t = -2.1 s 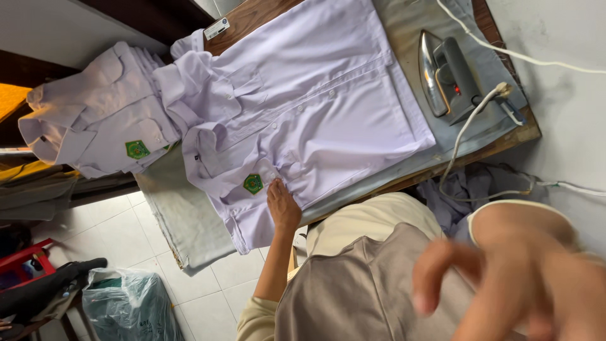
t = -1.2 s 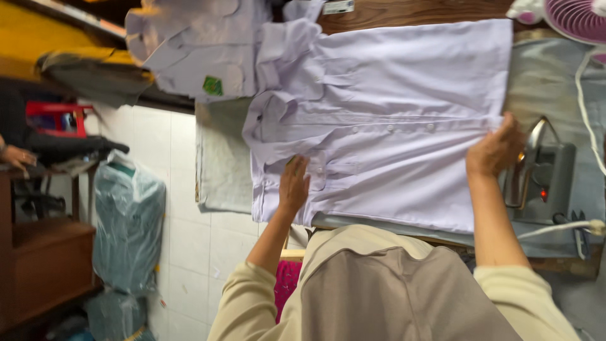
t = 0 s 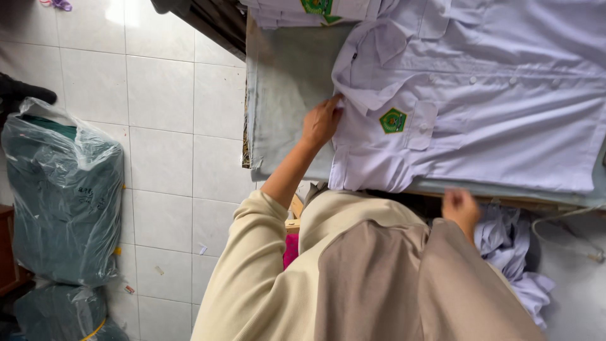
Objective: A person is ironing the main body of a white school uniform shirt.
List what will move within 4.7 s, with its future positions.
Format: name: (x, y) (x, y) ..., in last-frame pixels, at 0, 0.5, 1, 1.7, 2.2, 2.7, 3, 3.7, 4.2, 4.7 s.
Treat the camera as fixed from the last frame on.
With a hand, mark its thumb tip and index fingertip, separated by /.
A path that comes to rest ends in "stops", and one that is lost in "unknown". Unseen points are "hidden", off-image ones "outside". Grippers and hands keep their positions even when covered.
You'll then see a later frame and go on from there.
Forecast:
white uniform shirt with green badge: (459, 85) (478, 83) (479, 77) (485, 94) (480, 86) (480, 93) (480, 90) (485, 87) (485, 84) (492, 84)
left hand: (338, 111)/(340, 97) (345, 104)/(343, 100) (346, 103)/(348, 99) (346, 104)/(346, 101) (348, 105)/(345, 100) (348, 105)/(349, 102) (350, 106)/(353, 105) (348, 106)/(352, 106) (348, 106)/(350, 105) (363, 107)/(367, 112)
right hand: (445, 194)/(450, 198) (331, 175)/(334, 174) (356, 104)/(357, 107) (348, 109)/(351, 105) (345, 108)/(349, 105) (354, 108)/(359, 104) (359, 106)/(362, 105) (356, 110)/(358, 107) stops

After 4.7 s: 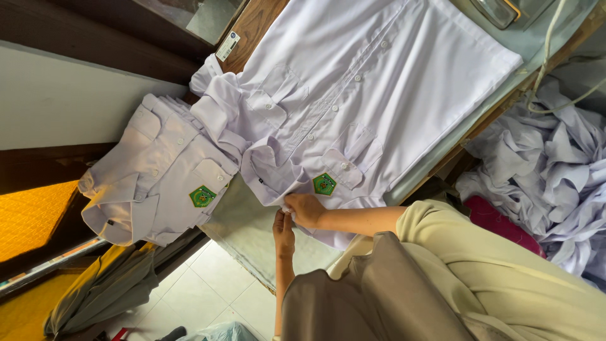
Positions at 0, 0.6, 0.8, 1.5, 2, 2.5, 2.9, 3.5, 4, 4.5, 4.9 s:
white uniform shirt with green badge: (343, 99) (343, 101) (342, 101) (332, 112) (332, 114) (338, 110) (337, 107) (337, 107) (342, 100) (366, 73) (366, 78)
left hand: (286, 211)/(293, 209) (286, 207)/(285, 205) (285, 207)/(282, 204) (284, 206)/(283, 205) (282, 208)/(283, 205) (284, 206)/(288, 203) (286, 208)/(289, 208) (278, 208)/(279, 210) (302, 169)/(299, 163) (385, 35)/(388, 30) (384, 48)/(384, 42)
right hand: (290, 211)/(291, 209) (290, 201)/(292, 203) (288, 201)/(288, 201) (291, 207)/(290, 208) (287, 209)/(286, 208) (286, 215)/(284, 214) (286, 216)/(286, 211) (287, 211)/(289, 209) (396, 43)/(380, 33) (399, 42)/(403, 41) (391, 45)/(396, 43)

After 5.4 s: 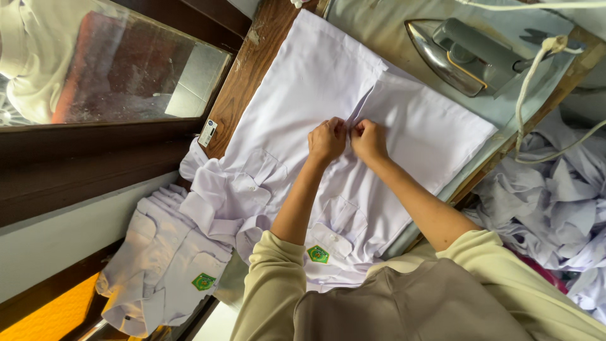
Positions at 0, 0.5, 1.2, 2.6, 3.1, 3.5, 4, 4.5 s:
left hand: (347, 125)/(341, 128) (346, 128)/(341, 126) (351, 130)/(346, 124) (342, 131)/(342, 131) (345, 126)/(340, 127) (344, 128)/(343, 129) (346, 127)/(342, 130) (348, 150)/(349, 135)
right hand: (353, 130)/(355, 133) (351, 128)/(353, 129) (352, 127)/(351, 130) (348, 121)/(349, 119) (345, 123)/(349, 120) (347, 123)/(352, 122) (350, 127)/(347, 123) (345, 126)/(344, 124)

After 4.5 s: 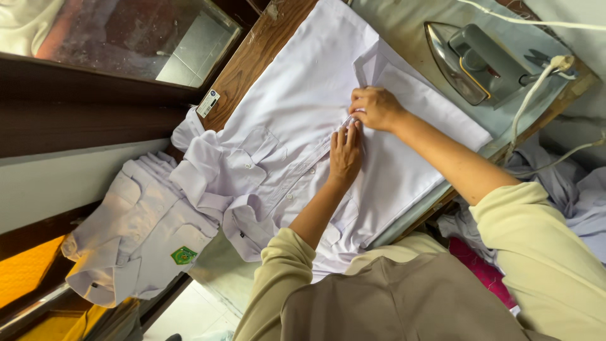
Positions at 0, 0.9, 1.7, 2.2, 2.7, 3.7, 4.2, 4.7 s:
grey electric iron: (475, 64) (475, 64) (475, 64) (475, 64) (475, 64) (478, 45) (478, 37) (483, 35)
left hand: (355, 138)/(358, 123) (358, 130)/(358, 122) (355, 119)/(352, 117) (351, 117)/(351, 115) (328, 155)/(323, 145) (327, 147)/(325, 148) stops
right hand: (353, 115)/(353, 113) (357, 100)/(357, 96) (360, 123)/(363, 125) (359, 120)/(362, 124) (490, 34)/(506, 26) (495, 50)/(510, 42) (499, 32)/(507, 34) (365, 140)/(365, 140)

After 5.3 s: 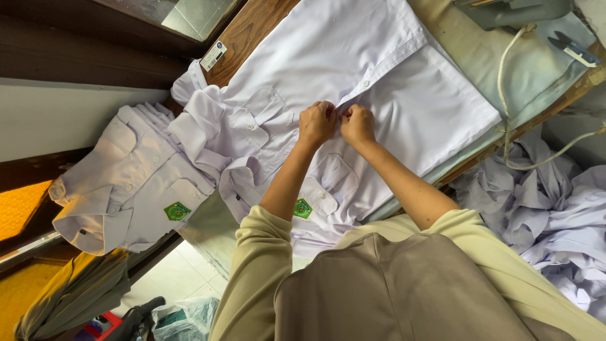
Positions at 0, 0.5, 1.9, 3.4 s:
left hand: (336, 111)/(331, 112) (334, 109)/(331, 110) (332, 113)/(331, 111) (335, 125)/(341, 119)
right hand: (342, 116)/(347, 118) (340, 111)/(341, 113) (334, 105)/(333, 101) (341, 114)/(344, 117)

